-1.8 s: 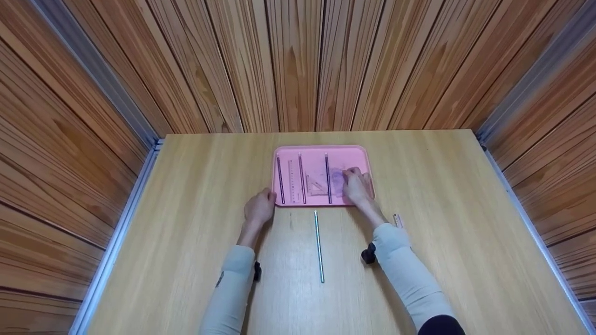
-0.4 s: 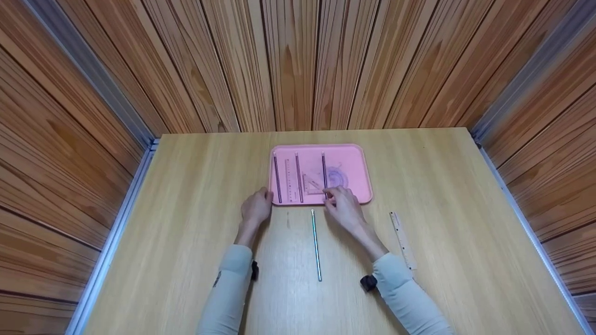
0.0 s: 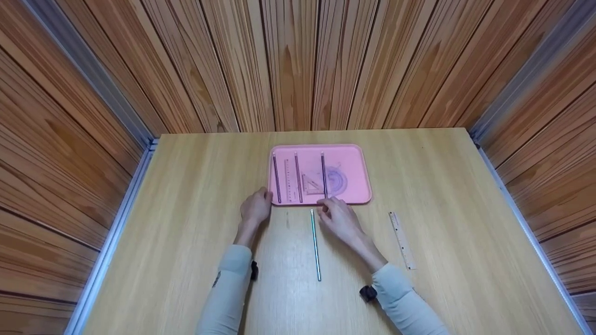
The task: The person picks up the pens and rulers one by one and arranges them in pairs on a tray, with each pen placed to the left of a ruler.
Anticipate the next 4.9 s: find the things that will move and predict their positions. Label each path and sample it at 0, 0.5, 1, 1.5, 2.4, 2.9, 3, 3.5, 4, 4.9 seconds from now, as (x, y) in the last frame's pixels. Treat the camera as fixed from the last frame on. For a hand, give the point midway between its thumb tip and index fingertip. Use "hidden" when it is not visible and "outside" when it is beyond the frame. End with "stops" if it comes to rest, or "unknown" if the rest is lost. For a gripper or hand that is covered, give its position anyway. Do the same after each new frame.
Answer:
green pencil: (316, 246) (316, 246) (316, 246) (315, 246) (315, 245) (321, 240) (321, 237) (324, 229) (331, 208) (346, 184)
right hand: (323, 209) (317, 222) (315, 233) (315, 241) (317, 243) (321, 237) (322, 234) (326, 226) (334, 205) (347, 180)

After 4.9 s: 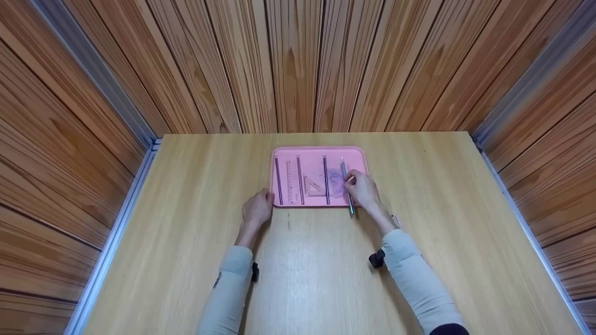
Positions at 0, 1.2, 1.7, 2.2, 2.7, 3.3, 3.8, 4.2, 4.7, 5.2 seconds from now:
right hand: (349, 182) (354, 176) (351, 178) (357, 184) (363, 192) (374, 201) (392, 213) (401, 227) (405, 234) (404, 233)

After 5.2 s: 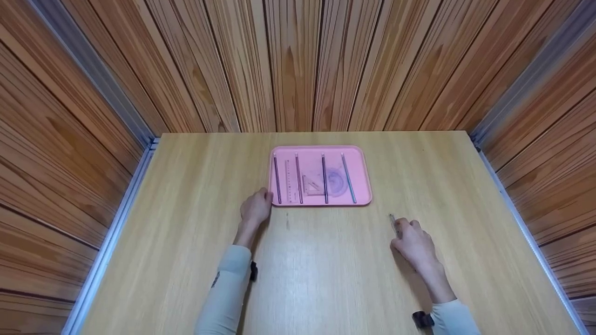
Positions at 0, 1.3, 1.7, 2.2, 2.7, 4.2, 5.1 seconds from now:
pale straight ruler with dark dots: (401, 241) (390, 208) (383, 192) (371, 180) (366, 178) (358, 178) (358, 178)
right hand: (402, 232) (393, 201) (386, 186) (375, 172) (369, 169) (357, 177) (361, 173)

